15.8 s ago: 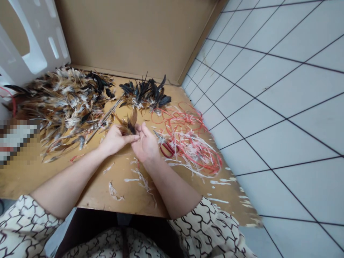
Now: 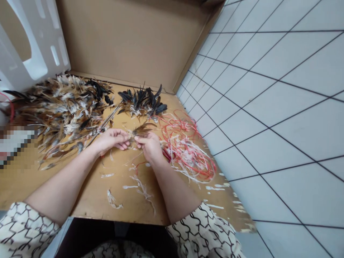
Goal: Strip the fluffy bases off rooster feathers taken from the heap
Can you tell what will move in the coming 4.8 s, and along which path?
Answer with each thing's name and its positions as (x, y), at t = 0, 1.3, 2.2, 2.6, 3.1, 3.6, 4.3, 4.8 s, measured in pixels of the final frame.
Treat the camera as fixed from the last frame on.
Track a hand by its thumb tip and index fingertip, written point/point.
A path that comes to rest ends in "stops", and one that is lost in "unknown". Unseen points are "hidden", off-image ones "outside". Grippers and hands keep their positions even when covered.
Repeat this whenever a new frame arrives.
bunch of brown feathers: (139, 133) (141, 116) hidden hidden hidden hidden hidden hidden
bunch of dark green and brown feathers: hidden hidden hidden (80, 137) (86, 112) (114, 127) (119, 131) (111, 125)
left hand: (131, 139)/(128, 139) (123, 134)/(120, 131) (89, 123)/(92, 121) (83, 139)/(75, 135) (96, 119)/(88, 123) (121, 138)/(109, 138) (122, 144)/(113, 143) (120, 132)/(111, 134)
right hand: (134, 137)/(138, 137) (147, 117)/(151, 115) (121, 137)/(122, 136) (120, 141)/(119, 141) (120, 143)/(119, 142) (128, 133)/(128, 130) (132, 134)/(130, 136) (133, 132)/(137, 135)

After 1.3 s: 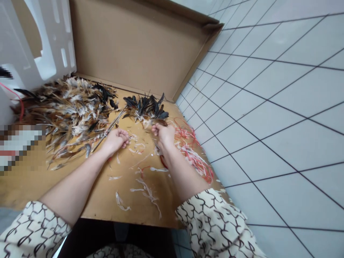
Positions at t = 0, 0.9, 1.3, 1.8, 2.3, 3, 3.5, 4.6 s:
bunch of dark green and brown feathers: hidden hidden (89, 140) (98, 116) (124, 131) (128, 136) (122, 129) (127, 133)
left hand: (130, 139)/(128, 136) (99, 126)/(100, 125) (92, 141)/(85, 137) (106, 123)/(100, 127) (131, 143)/(119, 142) (132, 149)/(123, 147) (131, 137)/(121, 138) (137, 143)/(127, 143)
right hand: (153, 123)/(157, 122) (130, 142)/(130, 140) (128, 146)/(128, 145) (127, 147)/(127, 146) (136, 138)/(136, 135) (139, 139)/(138, 141) (141, 138)/(145, 141) (126, 147)/(129, 149)

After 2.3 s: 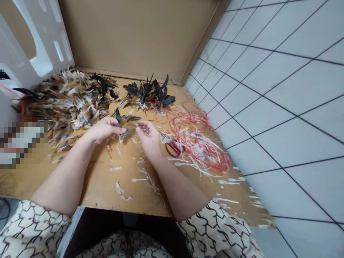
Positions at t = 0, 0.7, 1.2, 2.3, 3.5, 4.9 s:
bunch of dark green and brown feathers: (121, 120) (126, 125) (118, 118) (124, 122) stops
left hand: (129, 132)/(116, 132) (130, 138)/(121, 137) (128, 126)/(118, 128) (135, 132)/(125, 133) (135, 136)/(128, 134) (128, 135)/(127, 137)
right hand: (136, 127)/(136, 124) (140, 128)/(138, 130) (141, 126)/(145, 129) (126, 137)/(129, 139) (129, 133)/(131, 135) (129, 134)/(130, 135)

